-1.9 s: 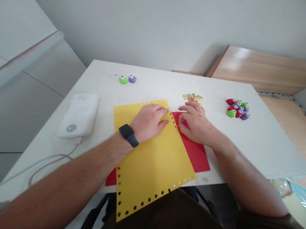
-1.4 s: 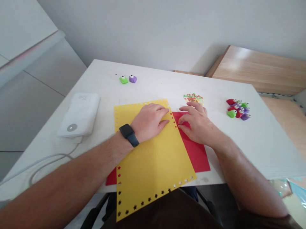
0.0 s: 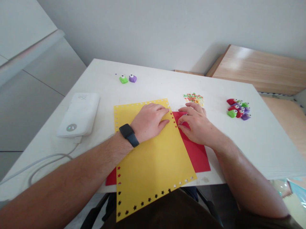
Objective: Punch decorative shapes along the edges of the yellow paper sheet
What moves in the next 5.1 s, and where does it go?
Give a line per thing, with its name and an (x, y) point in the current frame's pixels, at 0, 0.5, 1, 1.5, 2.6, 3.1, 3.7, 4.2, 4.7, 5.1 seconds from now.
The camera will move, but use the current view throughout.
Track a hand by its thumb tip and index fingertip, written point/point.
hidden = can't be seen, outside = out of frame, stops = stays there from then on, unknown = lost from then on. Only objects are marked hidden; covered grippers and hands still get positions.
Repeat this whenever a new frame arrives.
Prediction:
purple craft punch: (186, 119) (186, 119) (186, 119) (186, 119) (186, 119) (187, 118) (183, 123) stops
right hand: (180, 124)/(179, 126) (181, 123)/(180, 125) (180, 125)/(180, 126) (180, 124)/(180, 127) (190, 108)/(193, 109) (187, 120)/(184, 118) (184, 126)/(180, 122) stops

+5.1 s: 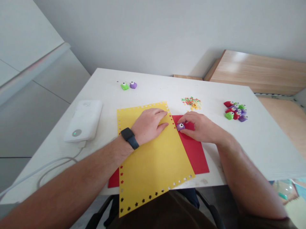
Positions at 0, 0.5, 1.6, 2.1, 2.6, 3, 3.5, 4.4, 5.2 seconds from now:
purple craft punch: (181, 127) (221, 105) hidden hidden (223, 109) stops
purple craft punch: (133, 85) (133, 85) (134, 85) (137, 84) (174, 119) (173, 126) (182, 127) (177, 120) (175, 113)
left hand: (167, 123)/(167, 115) (167, 122)/(167, 115) (136, 89)/(132, 81) (139, 87)/(137, 80) (171, 122)/(174, 111) (171, 128)/(173, 115) (167, 131)/(167, 115) stops
right hand: (183, 129)/(180, 127) (218, 106)/(221, 103) (206, 104)/(210, 101) (201, 103)/(204, 99) (176, 127)/(174, 118) (176, 129)/(171, 122) (185, 130)/(181, 128) (180, 123)/(176, 119) (178, 116)/(175, 112)

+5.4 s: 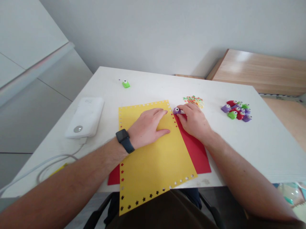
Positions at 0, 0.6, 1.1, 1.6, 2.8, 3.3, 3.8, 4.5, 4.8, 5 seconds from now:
left hand: (168, 131)/(168, 113) (169, 131)/(169, 113) (167, 126)/(165, 110) (158, 117)/(155, 105) (152, 111)/(153, 104) (149, 108)/(153, 108) (149, 106)/(152, 106) stops

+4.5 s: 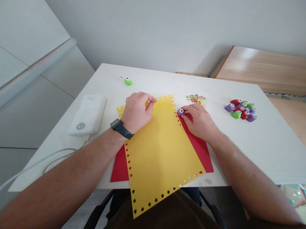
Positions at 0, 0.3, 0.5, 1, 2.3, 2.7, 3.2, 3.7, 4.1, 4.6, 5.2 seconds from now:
purple craft punch: (181, 112) (181, 112) (181, 112) (181, 112) (181, 123) (181, 124) (180, 127) stops
left hand: (151, 103)/(154, 103) (151, 103)/(154, 103) (151, 103)/(154, 103) (151, 103)/(154, 103) (149, 103)/(152, 102) (150, 103)/(152, 102) (151, 104)/(153, 101) (154, 105)/(155, 100) (159, 109)/(160, 102) (172, 134)/(169, 117) (172, 134)/(169, 118)
right hand: (183, 115)/(180, 111) (183, 115)/(180, 112) (183, 115)/(180, 112) (183, 115)/(180, 112) (186, 126)/(180, 123) (185, 126)/(180, 124) (183, 129)/(178, 127) stops

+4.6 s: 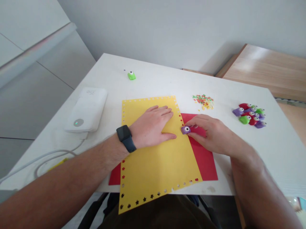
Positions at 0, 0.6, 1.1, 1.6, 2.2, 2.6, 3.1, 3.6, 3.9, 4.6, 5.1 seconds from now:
left hand: (176, 137)/(174, 117) (176, 136)/(174, 119) (176, 136)/(174, 120) (176, 136)/(174, 119) (176, 136)/(174, 118) (176, 135)/(174, 118) (176, 135)/(174, 118) (176, 135)/(175, 118) (176, 135)/(175, 118) (177, 135)/(176, 116) (182, 139)/(187, 126)
right hand: (191, 132)/(186, 131) (191, 133)/(186, 130) (191, 132)/(186, 130) (190, 132)/(185, 130) (190, 133)/(185, 130) (190, 133)/(185, 129) (190, 133)/(185, 129) (190, 133)/(185, 128) (192, 131)/(185, 128) (186, 128)/(195, 132) (184, 127)/(197, 135)

